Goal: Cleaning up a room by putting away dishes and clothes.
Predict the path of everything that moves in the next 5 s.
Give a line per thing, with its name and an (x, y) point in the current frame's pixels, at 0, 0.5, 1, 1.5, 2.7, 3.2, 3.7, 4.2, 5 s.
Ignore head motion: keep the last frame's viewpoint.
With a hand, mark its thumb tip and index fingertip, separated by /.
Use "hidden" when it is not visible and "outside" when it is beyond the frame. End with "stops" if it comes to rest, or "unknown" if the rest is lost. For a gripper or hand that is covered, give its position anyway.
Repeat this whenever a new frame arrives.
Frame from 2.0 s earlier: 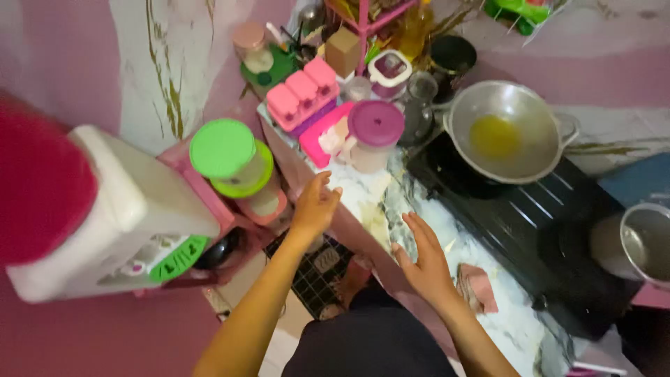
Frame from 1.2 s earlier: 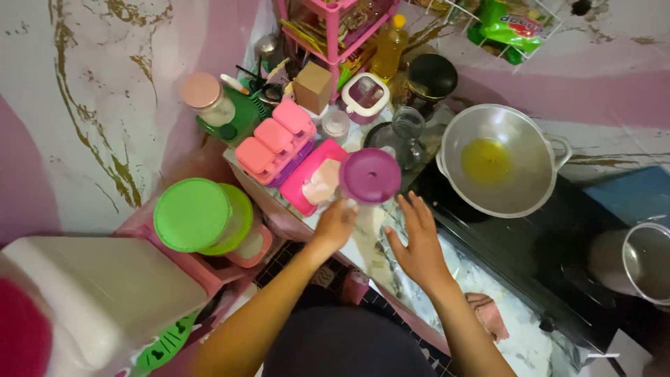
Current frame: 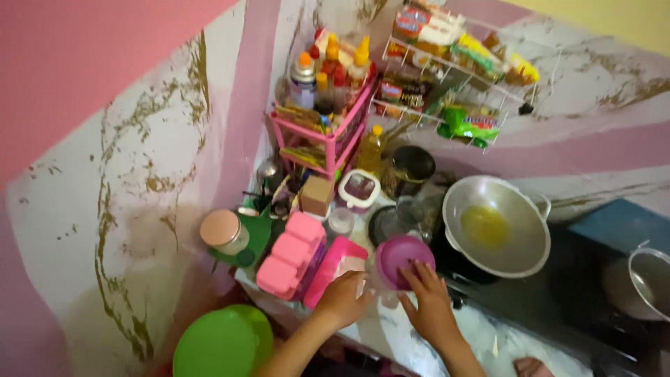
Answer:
left hand: (373, 292)/(366, 278) (398, 288)/(391, 263) (403, 282)/(394, 260) (445, 168)/(451, 139) (454, 133)/(455, 114) (452, 111)/(448, 92) (447, 153)/(446, 137) (476, 260)/(491, 240) outside
right hand: (401, 296)/(405, 269) (402, 293)/(404, 266) (411, 294)/(410, 265) (459, 210)/(483, 184) (461, 153)/(482, 128) (441, 178)/(460, 152) (452, 230)/(471, 205) (483, 320)/(512, 304) outside

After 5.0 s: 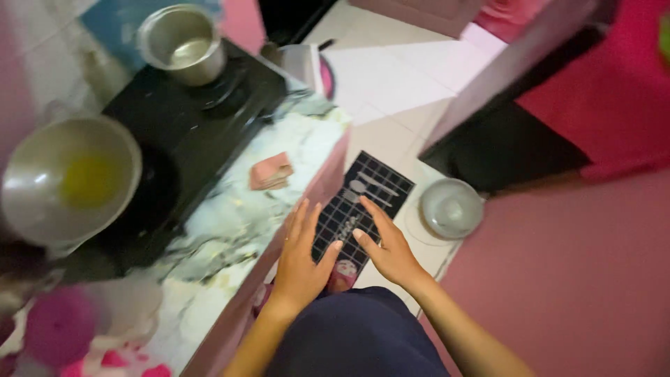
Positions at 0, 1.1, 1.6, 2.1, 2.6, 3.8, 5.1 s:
left hand: (337, 243)/(317, 206) (444, 82)/(453, 30) (533, 9)/outside outside outside outside outside
right hand: (356, 233)/(363, 199) (482, 96)/(511, 68) (548, 46)/(583, 22) outside outside outside outside

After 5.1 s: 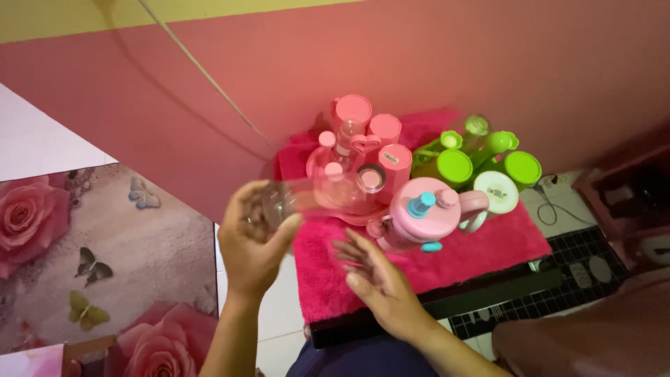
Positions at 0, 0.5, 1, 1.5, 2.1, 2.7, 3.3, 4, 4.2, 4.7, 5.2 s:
clear drinking glass: (298, 201) (329, 251) (351, 252) (354, 248) (353, 246) (356, 253) (370, 256) stops
clear drinking glass: (368, 185) (368, 185) (368, 185) (368, 185) (372, 180) (308, 187) (318, 235) (333, 238) stops
clear bottle with white label: (349, 137) (349, 137) (349, 137) (349, 137) (349, 137) (349, 137) (349, 137) (349, 137) (349, 137) (350, 138) (340, 86)
left hand: (306, 219)/(274, 187) (332, 280)/(328, 240) (346, 274)/(352, 236) (331, 252)/(339, 211) (376, 186)/(367, 169) (281, 208)/(299, 195) (331, 257)/(323, 222) (331, 264)/(325, 214) (307, 203)/(297, 169) (347, 151)/(367, 123) (342, 100)/(348, 58)
right hand: (350, 276)/(348, 232) (323, 272)/(341, 229) (339, 270)/(361, 233) (341, 266)/(372, 229) (338, 262)/(362, 229) (339, 270)/(366, 233) (350, 271)/(376, 232) (354, 273)/(381, 238) stops

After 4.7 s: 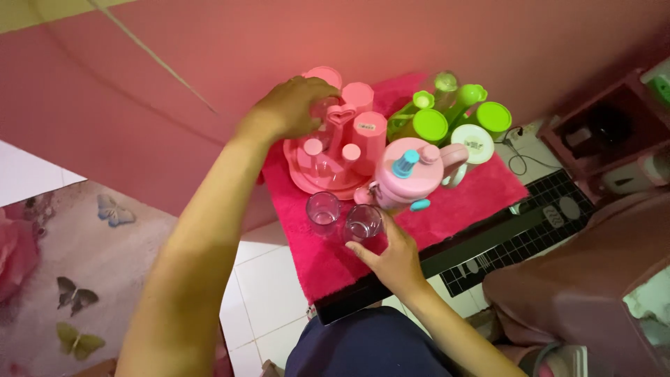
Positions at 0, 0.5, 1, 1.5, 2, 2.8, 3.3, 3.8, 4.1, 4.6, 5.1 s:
clear drinking glass: (323, 213) (323, 213) (323, 213) (323, 213) (323, 213) (323, 213) (323, 214) (302, 207) (282, 168) (282, 144) (302, 135)
clear bottle with white label: (322, 113) (305, 57) (284, 75) (293, 78) stops
left hand: (323, 127)/(337, 94) (310, 71)/(308, 25) (287, 76)/(280, 30) (298, 83)/(293, 37) (302, 89)/(293, 32) (330, 240)/(311, 199) (332, 234)/(316, 200) (320, 227)/(302, 201) (292, 197)/(259, 159) (300, 157)/(259, 135) (325, 146)/(291, 106)

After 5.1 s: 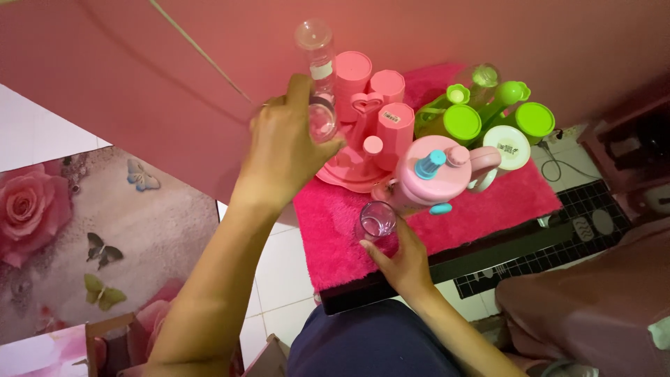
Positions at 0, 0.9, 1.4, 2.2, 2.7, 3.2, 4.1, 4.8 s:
clear drinking glass: (377, 223) (375, 222) (377, 226) (344, 180) (361, 132) (372, 139) (382, 140) (382, 140)
clear drinking glass: (321, 124) (338, 138) (335, 133) stops
left hand: (344, 137)/(312, 92) (351, 156)/(335, 109) (330, 181)/(307, 140) (317, 207)/(311, 178) (380, 140)/(357, 117) (379, 144)/(374, 118) (353, 192)/(343, 148) (260, 244)/(213, 221)
right hand: (362, 242)/(382, 210) (360, 242)/(378, 205) (357, 247)/(374, 213) (350, 203)/(344, 177) (348, 276)/(349, 238) (352, 281)/(351, 242) (350, 274)/(351, 241) (295, 262)/(287, 218)

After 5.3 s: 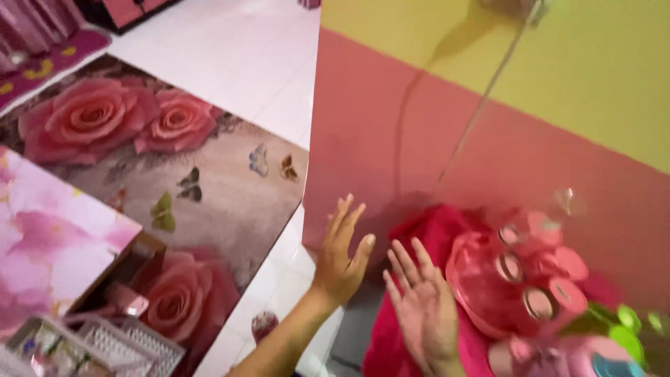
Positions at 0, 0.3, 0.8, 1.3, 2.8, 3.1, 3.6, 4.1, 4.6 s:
left hand: (371, 238)/(360, 205) (287, 163)/(317, 153) (216, 148)/(204, 123) (147, 152)/(119, 130) outside outside outside outside outside
right hand: (439, 271)/(414, 240) (428, 224)/(391, 198) (256, 170)/(265, 138) (195, 150)/(197, 132) (163, 8)/outside (193, 5)/outside outside outside outside

